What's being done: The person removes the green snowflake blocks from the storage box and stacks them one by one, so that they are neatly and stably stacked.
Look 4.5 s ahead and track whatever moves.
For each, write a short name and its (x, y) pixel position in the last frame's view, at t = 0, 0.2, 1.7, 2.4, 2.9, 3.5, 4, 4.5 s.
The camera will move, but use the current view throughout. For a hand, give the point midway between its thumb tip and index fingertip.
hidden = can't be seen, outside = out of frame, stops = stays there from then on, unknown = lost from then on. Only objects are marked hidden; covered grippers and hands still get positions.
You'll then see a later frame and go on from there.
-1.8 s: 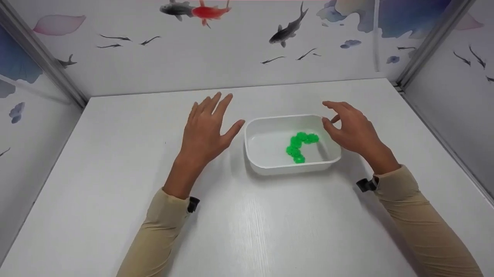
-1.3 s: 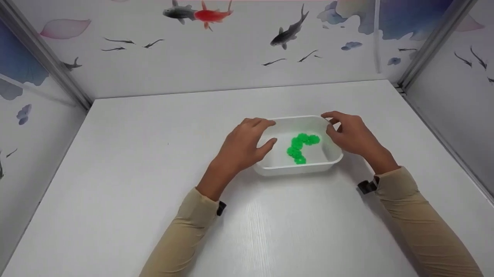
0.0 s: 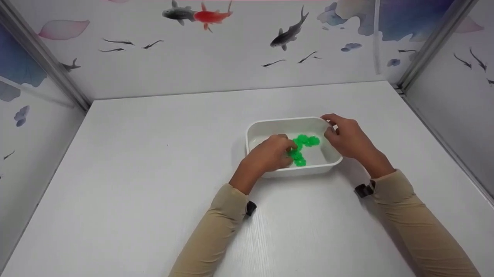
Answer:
green snowflake block: (293, 153) (293, 154) (295, 143) (271, 129) (245, 136) (224, 146) (220, 155) (220, 157)
left hand: (297, 155) (298, 158) (303, 144) (278, 131) (252, 138) (234, 149) (229, 156) (228, 157)

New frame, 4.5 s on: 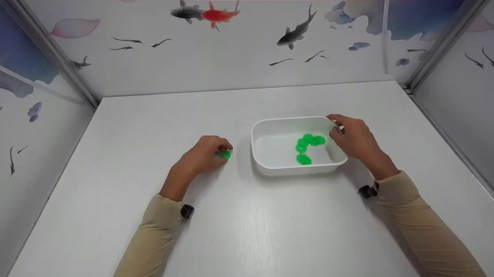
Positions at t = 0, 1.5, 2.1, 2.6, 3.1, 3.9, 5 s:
left hand: (233, 155) (277, 141) (300, 147) (316, 153) (311, 157) (310, 157) (305, 161)

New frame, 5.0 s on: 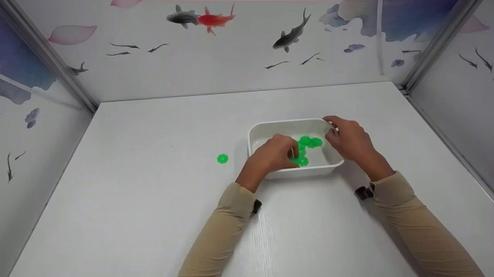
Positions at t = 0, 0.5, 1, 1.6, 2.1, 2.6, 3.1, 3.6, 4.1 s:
green snowflake block: (295, 160) (295, 158) (295, 150) (288, 141) (263, 135) (232, 145) (223, 149) (221, 156) (220, 155)
left hand: (302, 163) (301, 161) (302, 151) (297, 142) (272, 137) (241, 143) (233, 149) (230, 155) (230, 154)

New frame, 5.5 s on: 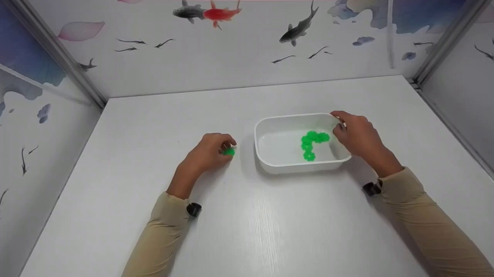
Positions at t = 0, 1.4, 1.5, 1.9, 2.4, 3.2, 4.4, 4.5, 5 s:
left hand: (238, 151) (274, 133) (279, 133) (301, 139) (320, 144) (315, 152) (311, 156) (309, 155) (307, 156)

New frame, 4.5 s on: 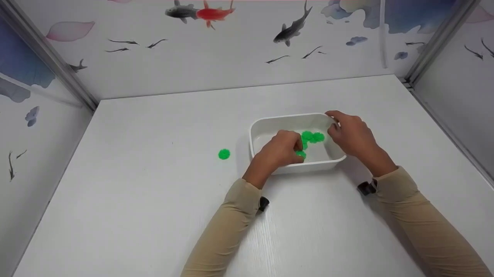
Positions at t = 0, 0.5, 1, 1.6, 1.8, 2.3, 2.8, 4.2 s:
green snowflake block: (301, 155) (297, 152) (297, 150) (295, 146) (291, 146) (290, 141) (284, 141) (233, 145)
left hand: (305, 156) (302, 156) (304, 156) (304, 151) (302, 149) (300, 143) (293, 143) (243, 147)

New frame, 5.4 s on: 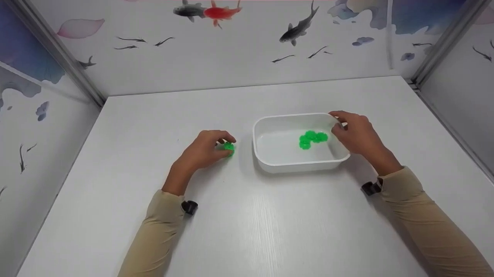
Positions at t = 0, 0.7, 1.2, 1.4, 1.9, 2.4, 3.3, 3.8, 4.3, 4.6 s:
left hand: (237, 149) (238, 151) (236, 152) (236, 152) (236, 152) (236, 152) (254, 130) (275, 128) (297, 129) (305, 132)

